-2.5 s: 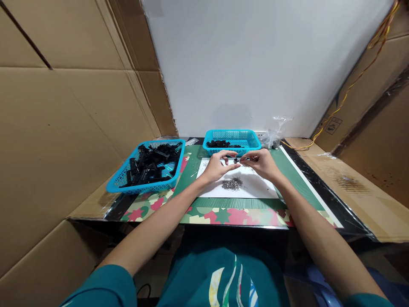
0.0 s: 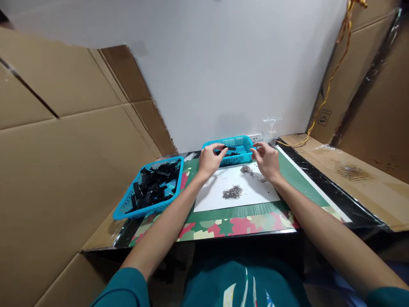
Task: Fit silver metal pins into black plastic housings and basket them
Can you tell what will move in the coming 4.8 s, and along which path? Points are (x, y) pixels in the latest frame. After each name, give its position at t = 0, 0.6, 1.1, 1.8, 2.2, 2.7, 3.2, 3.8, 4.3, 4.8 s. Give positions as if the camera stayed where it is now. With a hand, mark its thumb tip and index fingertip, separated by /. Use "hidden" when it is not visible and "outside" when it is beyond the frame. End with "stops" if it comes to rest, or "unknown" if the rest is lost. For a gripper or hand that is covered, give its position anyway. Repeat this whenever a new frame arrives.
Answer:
black plastic housing: hidden hidden hidden (174, 159) (184, 143) (224, 165) (231, 164) (234, 167) stops
left hand: (228, 149)/(227, 148) (227, 151)/(228, 149) (203, 148)/(206, 148) (176, 161)/(175, 159) (187, 139)/(189, 138) (227, 154)/(231, 159) (233, 161)/(234, 164) (240, 166)/(235, 173) stops
right hand: (249, 146)/(251, 147) (250, 150)/(246, 152) (245, 161)/(242, 165) (240, 184)/(238, 184) (240, 183)/(239, 185) (240, 182)/(238, 183) (240, 174)/(243, 176) (235, 165)/(241, 166) (234, 165)/(240, 167) (237, 168)/(239, 171)

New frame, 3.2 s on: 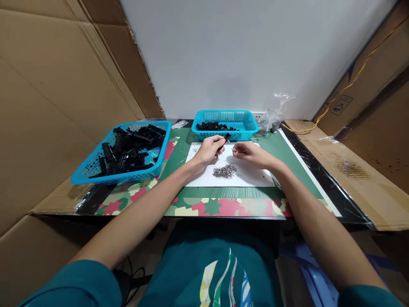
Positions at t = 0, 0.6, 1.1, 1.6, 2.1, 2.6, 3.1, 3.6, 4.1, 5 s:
left hand: (228, 138)/(227, 142) (237, 145)/(228, 152) (235, 144)/(226, 149) (234, 146)/(228, 150) (227, 151)/(233, 143) (227, 141)/(234, 137) (229, 142)/(231, 136) (229, 143)/(231, 139) (229, 144)/(231, 144) (229, 141)/(231, 139)
right hand: (233, 155)/(236, 157) (231, 142)/(237, 145) (229, 143)/(234, 146) (231, 146)/(233, 150) (234, 143)/(235, 145) (234, 147)/(231, 148) (232, 149)/(230, 152) (231, 150)/(230, 155) (230, 150)/(226, 151) (232, 148)/(229, 149)

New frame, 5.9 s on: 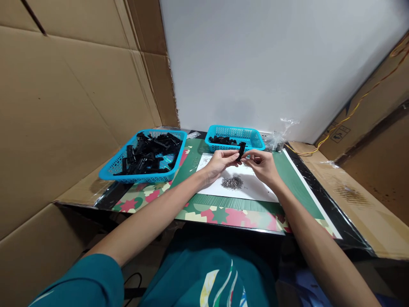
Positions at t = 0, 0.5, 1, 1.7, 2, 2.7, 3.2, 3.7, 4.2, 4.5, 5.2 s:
black plastic housing: (242, 151) (241, 151) (241, 160) (237, 162) (238, 166) stops
left hand: (242, 155)/(242, 154) (239, 155)/(240, 155) (239, 159)/(243, 159) (236, 165)/(239, 162) (237, 168)/(239, 165) (237, 170)/(240, 169) (237, 171)/(241, 169) (237, 171)/(239, 168) (236, 171)/(239, 169) (238, 171)/(240, 171) (237, 170)/(241, 174)
right hand: (240, 158)/(242, 161) (241, 159)/(239, 160) (243, 159)/(238, 158) (245, 165)/(240, 161) (242, 165)/(239, 167) (241, 168)/(242, 169) (239, 169)/(241, 171) (244, 164)/(244, 169) (244, 158)/(244, 161) (240, 156)/(244, 162) (238, 156)/(243, 163)

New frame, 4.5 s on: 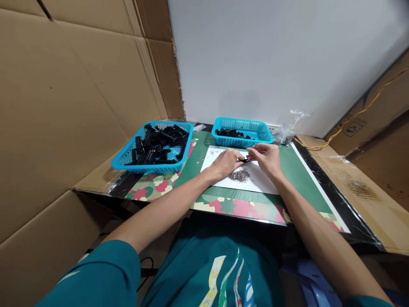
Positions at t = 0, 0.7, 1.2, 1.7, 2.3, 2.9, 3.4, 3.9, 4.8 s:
black plastic housing: (245, 160) (246, 159) (244, 156) (247, 156) (240, 141) (243, 147) (248, 156) (247, 150) (250, 165)
left hand: (244, 163)/(246, 163) (243, 161)/(247, 166) (242, 160)/(246, 161) (243, 158)/(246, 156) (241, 143)/(239, 142) (246, 149)/(244, 145) (257, 152)/(251, 159) (257, 152)/(249, 157) (252, 163)/(253, 165)
right hand: (247, 147)/(250, 154) (244, 147)/(249, 155) (245, 147)/(250, 154) (258, 139)/(259, 145) (261, 161)/(265, 163) (263, 158)/(267, 160) (255, 154)/(257, 155) (252, 152)/(253, 155) (257, 161)/(261, 165)

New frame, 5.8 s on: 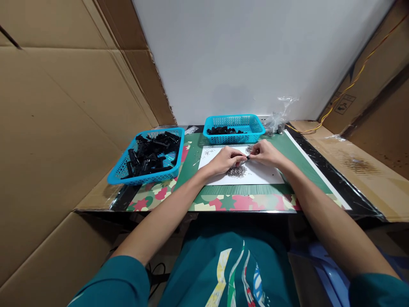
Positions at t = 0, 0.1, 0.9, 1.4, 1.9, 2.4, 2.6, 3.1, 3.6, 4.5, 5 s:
black plastic housing: (245, 159) (244, 159) (244, 159) (244, 158) (244, 159) (244, 159) (244, 158) (245, 159) (241, 150) (239, 128) hidden
left hand: (246, 158)/(245, 165) (246, 158)/(245, 165) (248, 161)/(247, 164) (246, 157)/(246, 163) (246, 157)/(245, 164) (246, 158)/(246, 162) (246, 159)/(246, 163) (247, 158)/(243, 166) (242, 147)/(244, 151) (246, 126)/(236, 133) (176, 137)/(171, 141)
right hand: (250, 157)/(255, 160) (250, 157)/(255, 160) (250, 142)/(251, 148) (246, 142)/(254, 146) (245, 143)/(252, 146) (244, 143)/(253, 147) (243, 144)/(253, 147) (245, 145)/(253, 148) (253, 132)/(258, 140) (258, 131)/(255, 136) (252, 137)/(249, 142)

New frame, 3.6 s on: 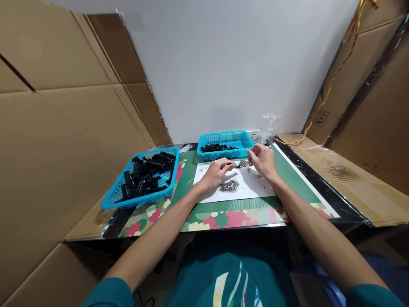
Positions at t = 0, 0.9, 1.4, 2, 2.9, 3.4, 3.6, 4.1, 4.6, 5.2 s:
black plastic housing: (234, 166) (232, 146) hidden hidden hidden hidden hidden hidden hidden hidden
black plastic housing: hidden hidden hidden (164, 167) (222, 150) (223, 164) stops
left hand: (235, 164)/(237, 167) (237, 143)/(229, 150) (172, 158)/(168, 162) (166, 170)/(164, 170) (228, 156)/(229, 158) (234, 164)/(233, 166) (234, 163)/(234, 165) (234, 162)/(233, 166) stops
right hand: (244, 149)/(249, 156) (249, 147)/(247, 152) (244, 154)/(242, 158) (241, 159)/(239, 166) (236, 176)/(235, 179) (234, 166)/(235, 168) (233, 164)/(236, 165) (232, 165)/(235, 167) stops

